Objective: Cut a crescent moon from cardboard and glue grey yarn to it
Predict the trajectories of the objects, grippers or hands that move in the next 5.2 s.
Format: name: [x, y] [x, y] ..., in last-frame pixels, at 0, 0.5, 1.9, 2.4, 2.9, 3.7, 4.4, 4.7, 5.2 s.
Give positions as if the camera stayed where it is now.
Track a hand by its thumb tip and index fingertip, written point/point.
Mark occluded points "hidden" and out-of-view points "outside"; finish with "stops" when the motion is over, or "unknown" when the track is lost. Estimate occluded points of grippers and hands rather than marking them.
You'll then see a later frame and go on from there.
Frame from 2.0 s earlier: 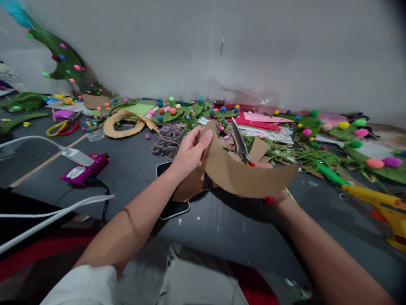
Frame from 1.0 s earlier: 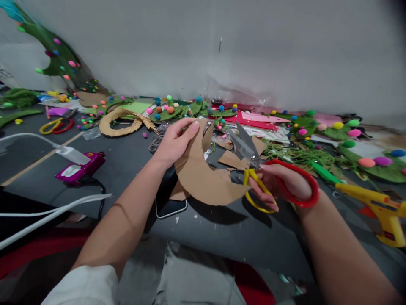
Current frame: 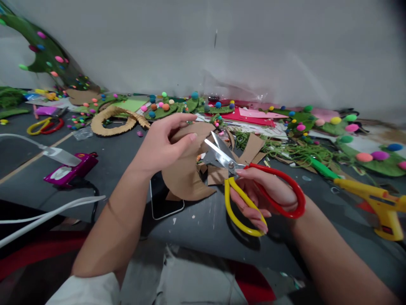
cardboard crescent moon: [182, 169] [188, 164] hidden [167, 144] [136, 127] [190, 75] [198, 91] [193, 87] [194, 90]
large scissors with red and yellow handles: [236, 172] [235, 167] [243, 153] [246, 149] [253, 152] [247, 157] [245, 164] stops
right hand: [234, 171]/[245, 207] [233, 170]/[240, 205] [232, 162]/[244, 162] [242, 157]/[251, 156] [254, 161]/[257, 158] [239, 167]/[246, 169] [232, 169]/[247, 177] [230, 169]/[246, 177] [228, 169]/[247, 180]

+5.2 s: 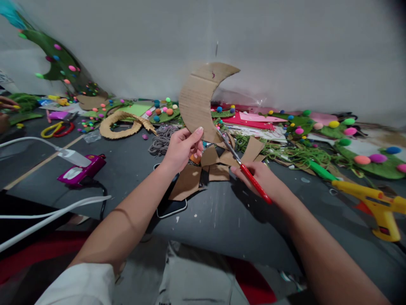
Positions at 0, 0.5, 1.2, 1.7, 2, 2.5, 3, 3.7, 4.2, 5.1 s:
cardboard crescent moon: [197, 98] [198, 105] [199, 100] [200, 103] [201, 104] [204, 97] [218, 149] [198, 183] [219, 140] [210, 113]
large scissors with red and yellow handles: [242, 167] [235, 169] [238, 167] [238, 168] [238, 167] [242, 160] [266, 149] [259, 147] [281, 145] [238, 162]
left hand: [206, 129]/[200, 142] [202, 127]/[196, 139] [206, 129]/[200, 141] [206, 130]/[200, 143] [209, 132]/[202, 144] [211, 132]/[204, 144] [187, 133]/[197, 121] [212, 153]/[213, 141] [209, 140]/[210, 141] [210, 139]/[209, 132]
right hand: [228, 171]/[246, 181] [222, 171]/[243, 188] [224, 170]/[240, 185] [224, 171]/[240, 185] [224, 169]/[240, 185] [229, 156]/[237, 181] [261, 137]/[254, 161] [251, 145]/[244, 163] [257, 143]/[260, 156] [229, 167]/[239, 173]

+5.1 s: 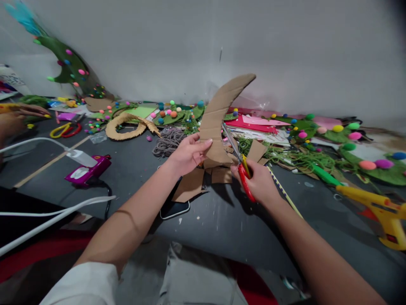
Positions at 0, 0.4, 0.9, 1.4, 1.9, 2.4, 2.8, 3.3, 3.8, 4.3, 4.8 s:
cardboard crescent moon: [214, 117] [209, 117] [187, 104] [190, 102] [195, 106] [193, 109] [193, 107] [194, 109] [195, 109] [196, 107] [205, 113]
large scissors with red and yellow handles: [241, 164] [240, 169] [244, 166] [242, 173] [240, 175] [237, 174] [240, 171] [240, 174] [241, 172] [241, 170] [243, 168]
left hand: [214, 142]/[212, 135] [217, 146]/[212, 138] [199, 127]/[191, 120] [198, 126]/[190, 116] [199, 127]/[193, 118] [199, 126]/[193, 124] [199, 126]/[194, 124] [201, 127]/[198, 127] [203, 129]/[198, 127] [203, 129]/[200, 129] [206, 136]/[204, 141]
right hand: [232, 169]/[242, 176] [232, 171]/[241, 177] [232, 172]/[245, 180] [229, 181]/[245, 187] [228, 182]/[241, 190] [225, 178]/[244, 190] [226, 176]/[244, 186] [226, 179]/[245, 188] [230, 178]/[245, 188] [230, 176]/[246, 181] [236, 177]/[250, 178]

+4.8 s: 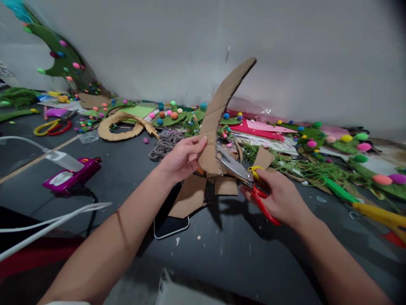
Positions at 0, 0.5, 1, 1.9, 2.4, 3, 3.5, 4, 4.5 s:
cardboard crescent moon: [213, 115] [216, 120] [206, 117] [199, 113] [206, 120] [208, 122] [207, 121] [206, 120] [203, 120]
left hand: [213, 142]/[210, 148] [215, 145]/[206, 154] [214, 141]/[214, 138] [209, 135]/[198, 125] [215, 140]/[205, 133] [216, 140]/[207, 135] [215, 141]/[209, 137] stops
right hand: [243, 189]/[260, 192] [255, 185]/[265, 190] [242, 185]/[260, 194] [241, 189]/[264, 197] [238, 188]/[258, 200] [237, 189]/[259, 201] [235, 191]/[257, 202] [234, 190]/[250, 203] [236, 188]/[249, 200]

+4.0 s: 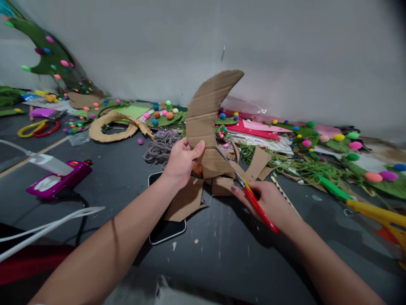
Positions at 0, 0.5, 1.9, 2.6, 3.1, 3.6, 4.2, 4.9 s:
left hand: [212, 142]/[205, 140] [212, 142]/[205, 139] [210, 142]/[204, 140] [212, 142]/[204, 138] [209, 140]/[204, 136] [207, 138]/[202, 135] [214, 146]/[209, 139] [218, 148]/[212, 145]

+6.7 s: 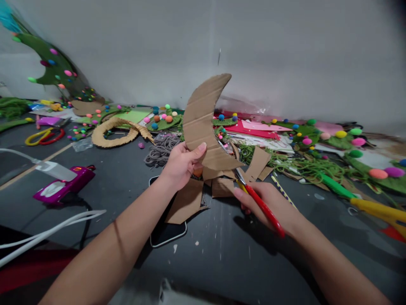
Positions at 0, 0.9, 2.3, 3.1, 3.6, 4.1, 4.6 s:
cardboard crescent moon: [199, 124] [203, 131] [207, 135] [206, 134] [202, 129] [198, 126] [201, 129]
left hand: [212, 146]/[207, 144] [214, 151]/[208, 145] [217, 155]/[214, 150] [217, 153]/[214, 148] [215, 150]/[212, 148] [210, 145]/[206, 141] [211, 150]/[208, 145]

